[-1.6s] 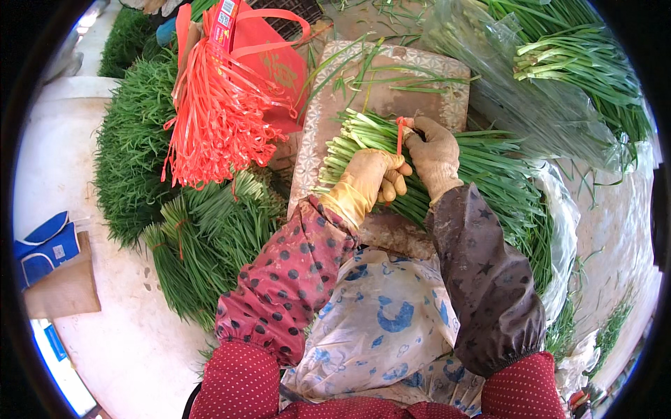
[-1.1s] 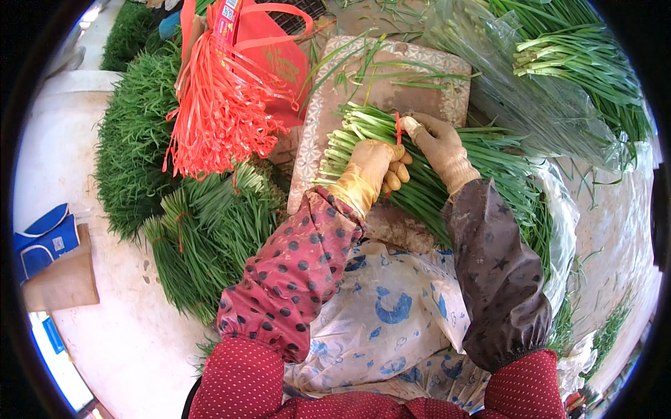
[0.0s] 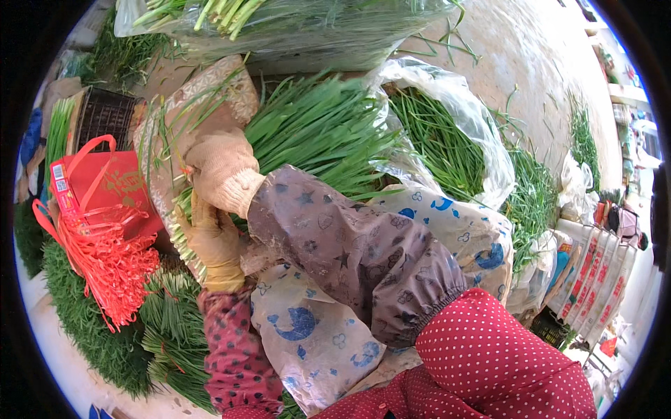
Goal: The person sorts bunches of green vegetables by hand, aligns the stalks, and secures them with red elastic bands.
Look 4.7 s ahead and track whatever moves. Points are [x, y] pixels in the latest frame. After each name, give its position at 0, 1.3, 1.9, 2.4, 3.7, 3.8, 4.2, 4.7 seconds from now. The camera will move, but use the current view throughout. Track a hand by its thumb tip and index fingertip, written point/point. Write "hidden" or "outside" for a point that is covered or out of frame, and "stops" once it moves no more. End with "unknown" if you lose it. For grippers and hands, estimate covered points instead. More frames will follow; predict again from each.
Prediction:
bundle of green chives tied with a red band: [283, 147] [194, 199] [237, 209] [239, 207] [259, 157] [250, 171] [220, 208] [232, 196]
left hand: [218, 206]/[209, 188] [199, 224]/[198, 215] [212, 208]/[209, 202] [238, 242]/[187, 199] [245, 247]/[189, 191] [236, 268]/[177, 218] [232, 285]/[180, 260] [249, 265]/[181, 248]
right hand: [193, 173]/[190, 163] [147, 199]/[123, 208] [229, 210]/[222, 200] [187, 199]/[190, 203] [325, 244]/[315, 231] [353, 229]/[344, 217] [238, 243]/[220, 239] [222, 243]/[211, 244]

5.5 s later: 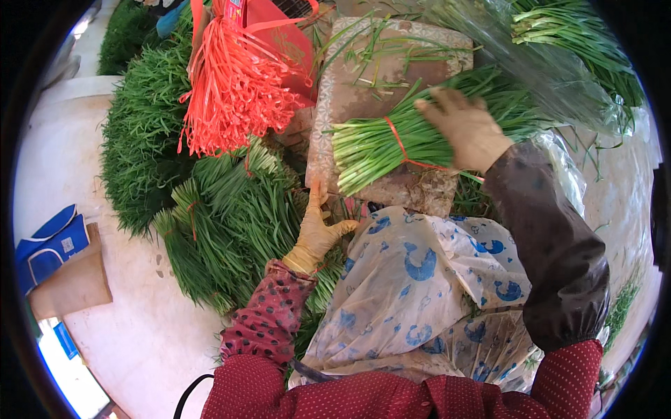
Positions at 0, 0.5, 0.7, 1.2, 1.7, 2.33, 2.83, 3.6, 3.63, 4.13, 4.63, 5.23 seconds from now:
bundle of green chives tied with a red band: [432, 131] [466, 124] [495, 83] [514, 220] [519, 287] [590, 368] [589, 397] outside outside [442, 413] [448, 415] hidden
left hand: [359, 223]/[316, 177] [342, 222]/[306, 181] [353, 216]/[337, 183] [446, 231]/[496, 198] [492, 327]/[535, 258] [534, 400]/[591, 358] [598, 364]/[622, 341] [593, 280]/[582, 277] [598, 262]/[585, 258] [590, 146]/[563, 137] [581, 178]/[558, 165] [502, 199]/[504, 181]
right hand: [452, 148]/[420, 97] [475, 111]/[459, 86] [432, 111]/[425, 94] [544, 296]/[561, 258] unknown

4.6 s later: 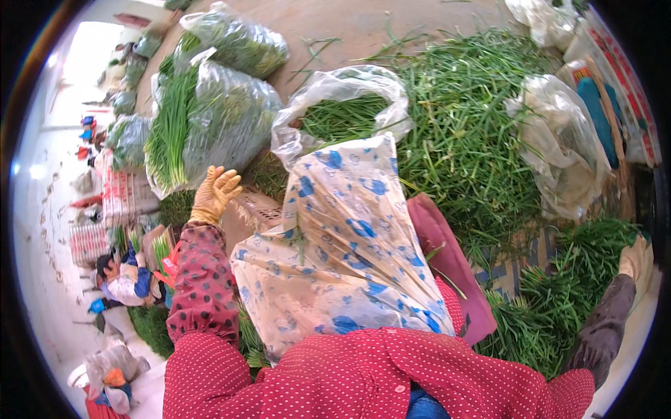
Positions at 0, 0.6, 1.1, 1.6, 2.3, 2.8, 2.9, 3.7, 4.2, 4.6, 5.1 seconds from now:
loose bunch of green chives: hidden hidden hidden hidden [326, 127] [317, 114] [313, 120] [311, 134] [307, 136] [317, 174] [350, 149]
left hand: [207, 170]/[220, 171] [290, 178]/[287, 171] [355, 179]/[363, 176] [319, 127]/[311, 126] [313, 128]/[311, 125] [313, 131]/[313, 124] [311, 134]/[312, 130] [312, 140]/[304, 119] [302, 133]/[306, 126] [328, 177]/[341, 172] [364, 146]/[374, 136]
right hand: [631, 241]/[638, 228] [409, 122]/[402, 110] [403, 148]/[410, 136] [396, 149]/[397, 118] [371, 133]/[375, 118] [321, 83]/[319, 85] [315, 93]/[311, 90] [311, 123]/[307, 124] [360, 125]/[362, 114] [399, 147]/[398, 120] [401, 154]/[402, 129]

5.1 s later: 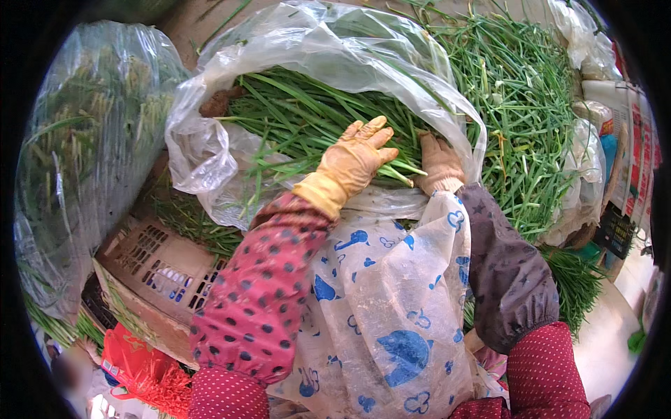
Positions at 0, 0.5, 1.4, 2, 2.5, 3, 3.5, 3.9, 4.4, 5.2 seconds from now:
loose bunch of green chives: [341, 166] [352, 161] [319, 110] [267, 136] [242, 4] [270, 363] [151, 160] [210, 171] [203, 110] outside
left hand: [370, 165]/[391, 151] [390, 164]/[417, 120] [342, 129]/[329, 83] [299, 171]/[284, 138] [207, 344]/[210, 261] [230, 312]/[317, 270] [233, 236]/[193, 131] [276, 170]/[249, 126] [285, 176]/[226, 135] outside
right hand: [418, 175]/[424, 133] [424, 177]/[424, 145] [416, 166]/[422, 131] [256, 159]/[249, 106] outside outside [159, 295]/[168, 61] [254, 175]/[213, 130] [211, 155]/[191, 120] outside

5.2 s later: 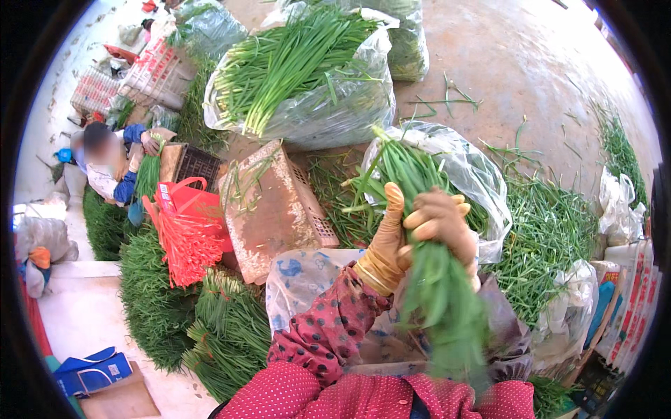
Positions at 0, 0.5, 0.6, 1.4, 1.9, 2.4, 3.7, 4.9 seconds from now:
loose bunch of green chives: [430, 236] [354, 239] [365, 255] [380, 287] [411, 300] [429, 309] [424, 303] [423, 290]
left hand: [398, 189]/[443, 193] [359, 293]/[375, 279] [353, 325]/[367, 301] [356, 346]/[365, 321] [370, 352]/[382, 331] [372, 354]/[393, 333] [388, 283]/[439, 290] [382, 271]/[431, 275]
right hand: [415, 239]/[418, 231] [396, 281]/[370, 253] [439, 263]/[380, 234] [490, 290]/[493, 271] [525, 279]/[529, 267] [490, 311]/[498, 280] [527, 296]/[531, 293] [518, 296]/[522, 291]

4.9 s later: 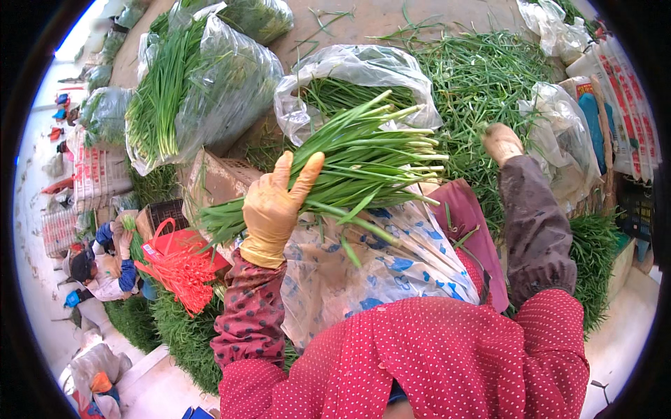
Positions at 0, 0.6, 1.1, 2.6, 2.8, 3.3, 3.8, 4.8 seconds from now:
loose bunch of green chives: [335, 173] [330, 158] [343, 171] [318, 179] [318, 185] [305, 187] [303, 183] [305, 195]
left hand: [292, 181]/[322, 154] [312, 217]/[308, 182] [319, 238]/[322, 212] [312, 238]/[317, 213] [312, 251]/[319, 221] [301, 250]/[311, 223] [300, 249]/[308, 220] [294, 266]/[313, 234]
right hand: [481, 140]/[484, 133] [382, 108]/[386, 102] [438, 86]/[440, 82] [370, 91]/[363, 73] [420, 54]/[415, 42] [392, 151]/[380, 144] [362, 128]/[355, 128] [484, 44]/[471, 39]

